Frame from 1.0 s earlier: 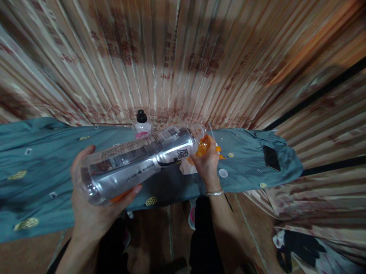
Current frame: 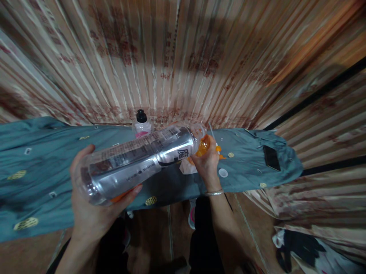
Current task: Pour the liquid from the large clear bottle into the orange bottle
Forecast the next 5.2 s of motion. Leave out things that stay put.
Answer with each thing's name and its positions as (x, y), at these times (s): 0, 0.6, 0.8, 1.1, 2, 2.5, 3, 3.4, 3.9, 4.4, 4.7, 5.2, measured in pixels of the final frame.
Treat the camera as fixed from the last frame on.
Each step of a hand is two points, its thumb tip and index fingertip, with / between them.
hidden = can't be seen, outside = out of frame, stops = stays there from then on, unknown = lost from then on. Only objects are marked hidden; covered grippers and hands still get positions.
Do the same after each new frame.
large clear bottle with silver label: (141, 163) (141, 163) (141, 163) (141, 163) (143, 161) (153, 152) (156, 149) (156, 153) stops
left hand: (142, 184)/(91, 144) (143, 184)/(90, 145) (142, 184)/(90, 144) (142, 183)/(89, 145) (145, 182)/(96, 145) (152, 174)/(112, 139) (154, 167)/(120, 134) (152, 171)/(120, 139) (151, 172)/(117, 140) (151, 173)/(116, 142) stops
right hand: (190, 149)/(204, 135) (190, 148)/(204, 135) (190, 148)/(204, 135) (190, 148)/(204, 135) (191, 148)/(204, 134) (193, 144)/(209, 131) (192, 144)/(210, 131) (194, 144)/(212, 130) (196, 145)/(211, 131) stops

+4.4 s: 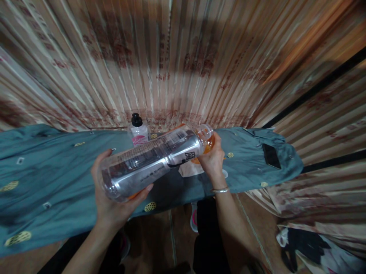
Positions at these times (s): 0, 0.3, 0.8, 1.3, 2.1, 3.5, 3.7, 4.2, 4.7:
left hand: (148, 179)/(110, 149) (148, 180)/(111, 150) (149, 180)/(108, 149) (151, 184)/(105, 149) stops

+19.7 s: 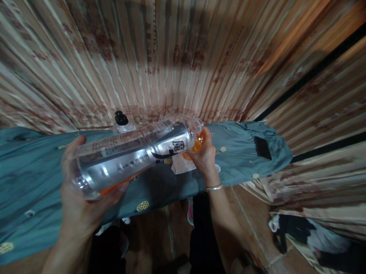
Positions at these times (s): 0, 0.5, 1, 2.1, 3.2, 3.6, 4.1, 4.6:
large clear bottle with silver label: (134, 155) (135, 155) hidden (145, 152) (143, 156) (142, 157) stops

